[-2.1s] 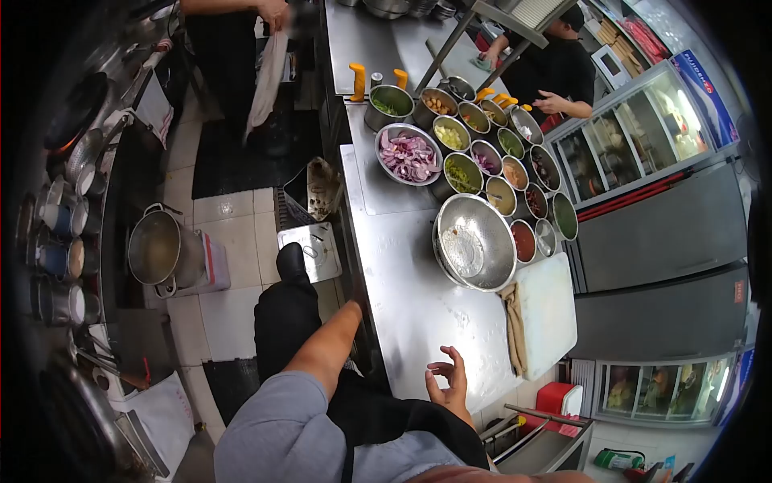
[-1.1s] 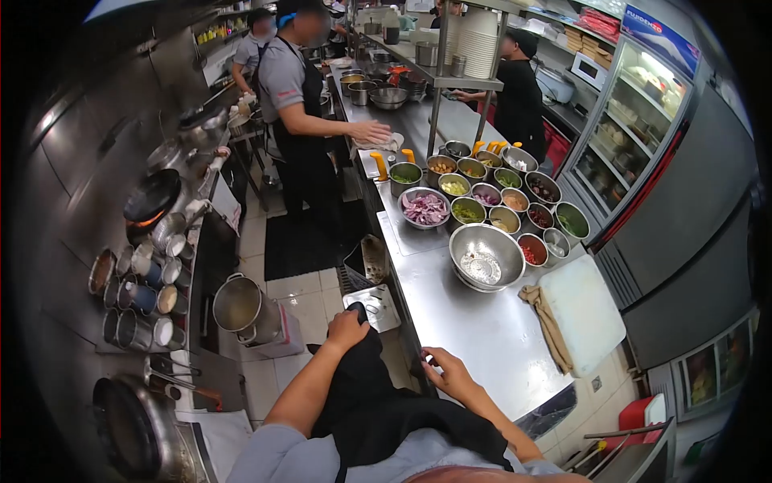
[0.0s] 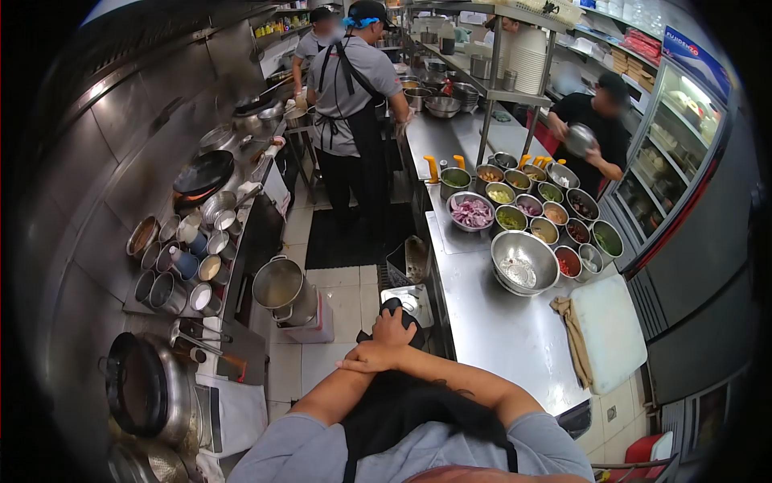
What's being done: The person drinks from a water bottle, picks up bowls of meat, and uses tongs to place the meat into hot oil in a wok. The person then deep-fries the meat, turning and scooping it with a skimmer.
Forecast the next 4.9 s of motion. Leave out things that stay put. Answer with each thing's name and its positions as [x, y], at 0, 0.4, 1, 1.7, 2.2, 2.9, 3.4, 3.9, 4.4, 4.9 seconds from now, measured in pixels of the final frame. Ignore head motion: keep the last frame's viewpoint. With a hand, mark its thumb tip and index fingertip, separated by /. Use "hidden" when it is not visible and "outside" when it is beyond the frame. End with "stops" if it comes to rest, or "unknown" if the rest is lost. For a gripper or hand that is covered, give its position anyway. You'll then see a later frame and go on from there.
right hand: [341, 366]/[349, 366] [354, 356]/[359, 357] [361, 350]/[365, 353] [360, 350]/[364, 353] [362, 350]/[367, 353] stops

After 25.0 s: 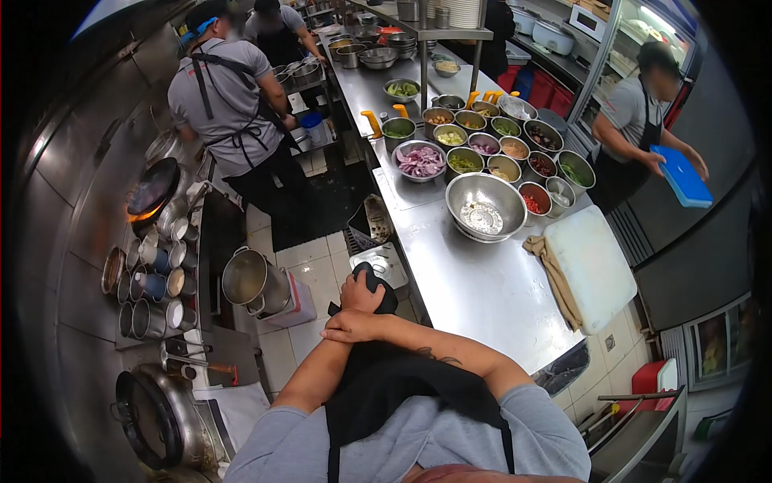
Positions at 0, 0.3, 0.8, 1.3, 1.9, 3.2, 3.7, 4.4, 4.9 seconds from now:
right hand: [325, 337]/[331, 336] [325, 337]/[331, 335] [327, 336]/[333, 335] [327, 335]/[332, 334] [327, 335]/[335, 335] [324, 337]/[331, 335] [326, 338]/[332, 336] [369, 337]/[367, 326] [491, 343]/[485, 343]

